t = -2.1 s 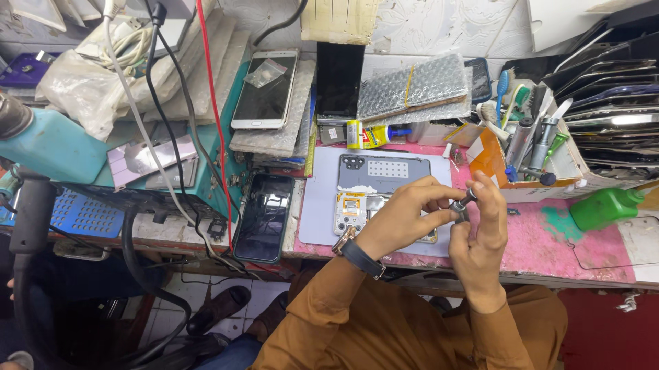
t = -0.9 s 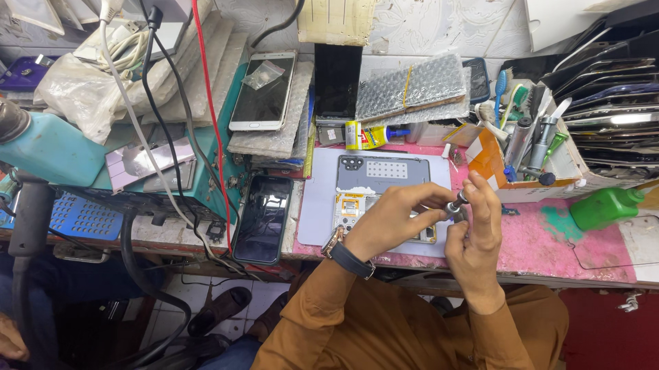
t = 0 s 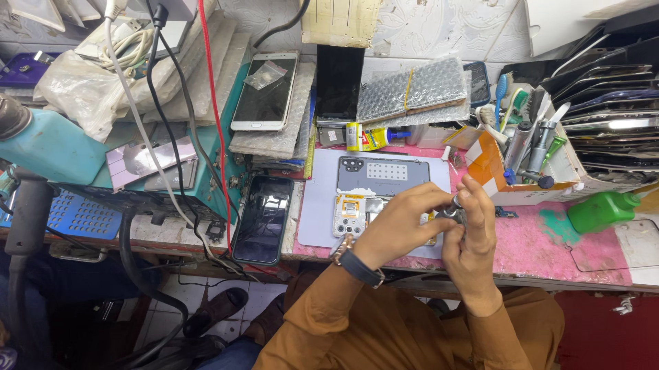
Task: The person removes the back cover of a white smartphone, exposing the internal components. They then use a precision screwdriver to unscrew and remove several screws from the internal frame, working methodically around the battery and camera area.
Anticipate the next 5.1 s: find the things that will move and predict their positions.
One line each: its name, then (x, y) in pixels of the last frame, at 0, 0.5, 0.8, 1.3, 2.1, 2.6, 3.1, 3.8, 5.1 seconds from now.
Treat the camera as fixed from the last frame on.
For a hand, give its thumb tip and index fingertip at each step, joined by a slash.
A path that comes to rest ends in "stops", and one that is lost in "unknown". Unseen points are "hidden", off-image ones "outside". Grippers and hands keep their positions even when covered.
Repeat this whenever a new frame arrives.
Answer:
silver precision screwdriver: (452, 209) (459, 211) (460, 209) (468, 209) (472, 211) (475, 207) (475, 207) (466, 209) (469, 203)
left hand: (451, 224)/(453, 203) (430, 226)/(419, 215) (417, 253)/(416, 244) (425, 231)/(420, 225) stops
right hand: (461, 225)/(465, 188) (441, 223)/(480, 190) (450, 223)/(486, 189) (448, 218)/(491, 191) (454, 218)/(499, 193) (463, 214)/(507, 186) (462, 216)/(504, 186) (466, 221)/(488, 195) (463, 206)/(496, 180)

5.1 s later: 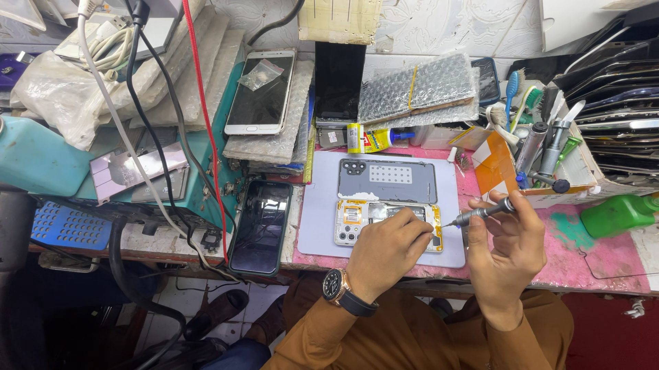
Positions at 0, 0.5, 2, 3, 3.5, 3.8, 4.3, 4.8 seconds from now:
silver precision screwdriver: (480, 214) (474, 208) (462, 205) (470, 208) (476, 209) (476, 209) (471, 214) (476, 198)
right hand: (473, 217)/(509, 191) (466, 211)/(497, 186) (461, 216)/(480, 183) (480, 218)/(499, 182) (472, 215)/(505, 185) (471, 215)/(505, 186) (469, 220)/(506, 190) (470, 204)/(506, 178)

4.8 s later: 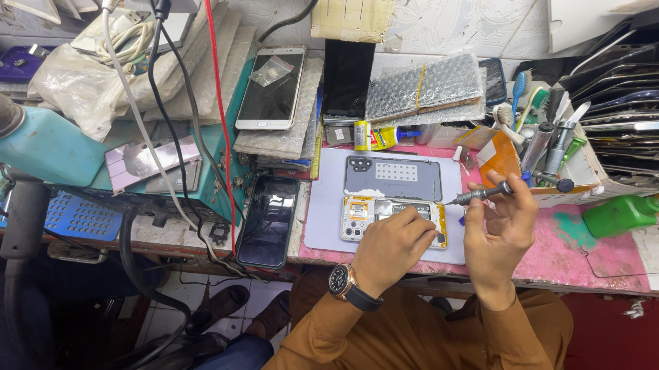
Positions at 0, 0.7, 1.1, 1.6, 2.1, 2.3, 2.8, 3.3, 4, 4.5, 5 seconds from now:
silver precision screwdriver: (480, 194) (471, 193) (465, 192) (464, 191) (466, 190) (466, 191) (468, 193) (469, 192) (474, 194) stops
left hand: (434, 234)/(430, 232) (434, 234)/(429, 232) (433, 233)/(429, 231) (406, 180)/(410, 178) (409, 193)/(421, 187) (429, 214)/(435, 207) stops
right hand: (474, 201)/(510, 175) (466, 200)/(495, 175) (454, 191)/(480, 172) (473, 200)/(484, 164) (473, 200)/(490, 166) (473, 200)/(490, 166) (477, 205)/(494, 168) (472, 200)/(494, 169) (467, 195)/(501, 172) stops

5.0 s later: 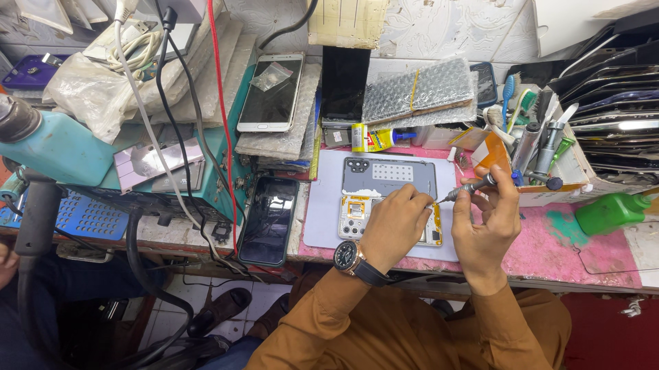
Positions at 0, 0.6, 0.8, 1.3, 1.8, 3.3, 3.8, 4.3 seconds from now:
silver precision screwdriver: (470, 188) (476, 188) (483, 188) (485, 189) (484, 188) (462, 200) (458, 200) (451, 201)
left hand: (429, 211)/(430, 205) (429, 209)/(433, 204) (433, 212)/(434, 208) (434, 211)/(432, 209) (433, 208)/(433, 204) (412, 180)/(409, 176) (400, 181)/(407, 173) (419, 218)/(427, 211)
right hand: (464, 191)/(495, 166) (471, 189)/(507, 166) (476, 189)/(513, 168) (477, 190)/(517, 169) (479, 189)/(516, 168) (451, 205)/(474, 181) (449, 204)/(471, 181) (460, 207)/(470, 175)

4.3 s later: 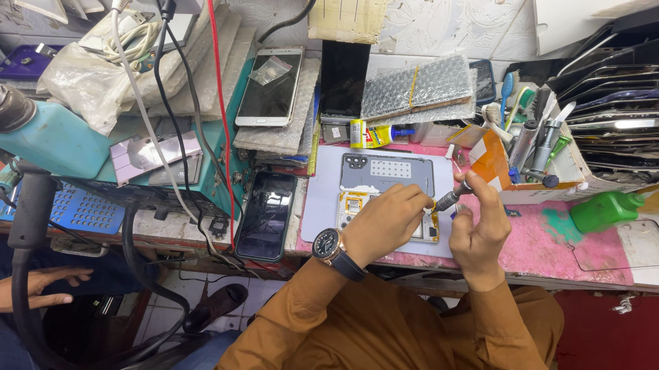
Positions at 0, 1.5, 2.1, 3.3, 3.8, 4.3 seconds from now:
silver precision screwdriver: (451, 197) (464, 199) (466, 200) (476, 199) (482, 200) (463, 206)
left hand: (418, 215)/(427, 207) (417, 215)/(427, 203) (421, 218)/(427, 207) (425, 217)/(427, 214) (425, 212)/(427, 205) (434, 213)/(430, 207)
right hand: (460, 204)/(470, 172) (459, 200)/(490, 175) (461, 198)/(492, 177) (477, 196)/(513, 177) (478, 197)/(515, 177) (454, 208)/(480, 187)

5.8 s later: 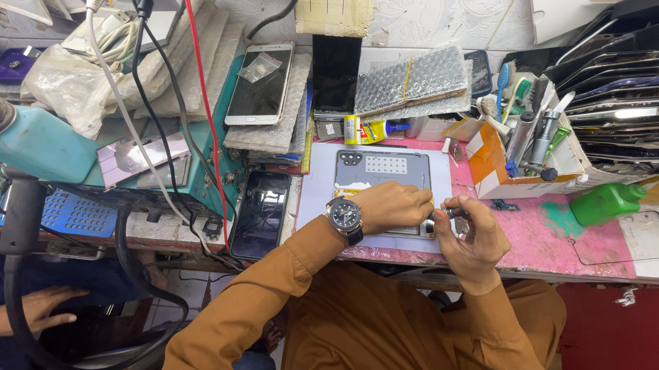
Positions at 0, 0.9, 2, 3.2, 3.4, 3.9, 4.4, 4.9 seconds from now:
silver precision screwdriver: (451, 213) (449, 213) (437, 204) (440, 197) (442, 199) (464, 203) stops
left hand: (419, 212)/(414, 208) (405, 230)/(414, 215) stops
right hand: (437, 210)/(464, 197) (435, 209)/(463, 194) (443, 207)/(450, 175) (447, 206)/(454, 169) (455, 209)/(463, 170) (461, 205)/(498, 176) (455, 209)/(487, 181) (456, 210)/(491, 184)

